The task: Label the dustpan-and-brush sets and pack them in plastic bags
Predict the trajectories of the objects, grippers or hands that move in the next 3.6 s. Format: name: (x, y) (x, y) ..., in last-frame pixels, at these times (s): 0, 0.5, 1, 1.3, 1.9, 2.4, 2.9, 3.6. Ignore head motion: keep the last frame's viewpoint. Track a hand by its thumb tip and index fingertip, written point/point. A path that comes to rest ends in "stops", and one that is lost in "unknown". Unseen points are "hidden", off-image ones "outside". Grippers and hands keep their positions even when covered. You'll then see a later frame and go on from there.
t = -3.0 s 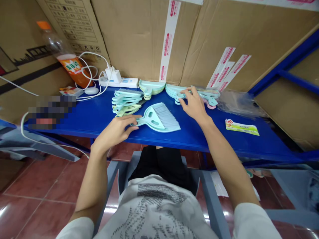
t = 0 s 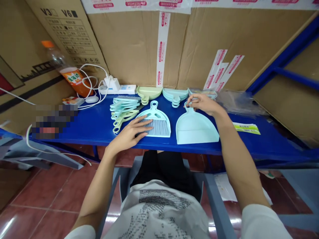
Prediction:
light blue dustpan: (196, 127) (190, 125) stops
light blue hand brush: (126, 101) (126, 101) (126, 101) (126, 102) (105, 90) (127, 119) (201, 115) (191, 121)
left hand: (147, 133)/(154, 129) (147, 134)/(155, 129) (112, 110)/(110, 102) (119, 112)/(119, 112) (65, 121)/(67, 122) (103, 109)/(101, 115) (98, 114)/(97, 111) (99, 116)/(98, 113)
right hand: (185, 108)/(189, 104) (187, 107)/(185, 107) (188, 98)/(189, 100) (189, 96)/(190, 98) (190, 92)/(187, 93) (126, 133)/(111, 130) (201, 107)/(204, 98) (190, 109)/(188, 107)

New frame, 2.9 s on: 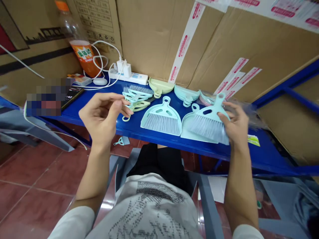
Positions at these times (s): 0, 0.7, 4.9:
light blue hand brush: (212, 119) (198, 124) (200, 123)
right hand: (217, 112)/(221, 104) (201, 112)/(199, 110) unknown

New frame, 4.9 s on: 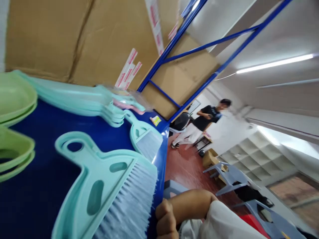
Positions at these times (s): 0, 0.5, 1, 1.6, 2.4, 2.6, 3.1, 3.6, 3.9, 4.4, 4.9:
yellow-green label card: (156, 121) (156, 121) (156, 121) (156, 121) (156, 121) (155, 119) (153, 117) (164, 191) (141, 191) (126, 200) (128, 197)

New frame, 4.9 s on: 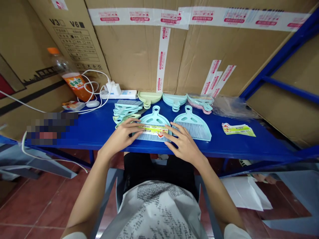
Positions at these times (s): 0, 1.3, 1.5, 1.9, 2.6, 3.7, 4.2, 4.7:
yellow-green label card: (239, 130) (237, 130) (236, 129) (223, 121) (190, 125) (185, 134) stops
left hand: (143, 132)/(148, 131) (136, 126)/(141, 126) (138, 127)/(143, 127) (139, 127)/(143, 128) (142, 129)/(146, 130) (165, 152)/(156, 160) (161, 165)/(143, 174) (130, 118)/(119, 131)
right hand: (167, 141)/(162, 133) (222, 127)/(232, 120) (224, 131)/(229, 124) (227, 123)/(221, 120) (203, 130)/(193, 123) (177, 156)/(171, 158) (181, 159)/(187, 167) unknown

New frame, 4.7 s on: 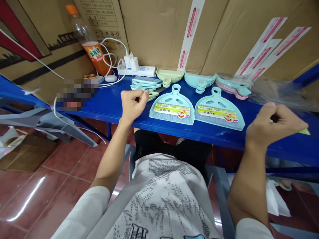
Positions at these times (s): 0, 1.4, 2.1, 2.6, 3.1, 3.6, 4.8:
clear plastic bag: (282, 93) (282, 93) (278, 94) (302, 82) (194, 106) (172, 93) (142, 95)
left hand: (151, 92)/(138, 106) (156, 96)/(145, 108) (157, 96)/(145, 108) (156, 96)/(145, 108) (148, 89)/(147, 80) (146, 92)/(142, 74) (129, 88)/(125, 85)

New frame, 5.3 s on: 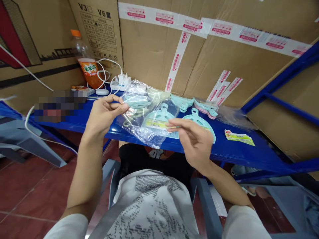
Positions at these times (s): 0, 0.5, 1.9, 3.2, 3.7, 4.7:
clear plastic bag: (147, 114) (158, 130) (154, 103) (164, 106) (164, 104) (119, 107)
left hand: (131, 106)/(123, 105) (150, 117)/(145, 114) (127, 96)/(141, 94) (146, 122)/(138, 107) (138, 106)/(141, 111) (113, 107)/(110, 96)
right hand: (178, 128)/(170, 124) (159, 133)/(152, 110) (166, 118)/(175, 97) (176, 116)/(187, 93) (175, 114)/(185, 92) (149, 144)/(149, 121)

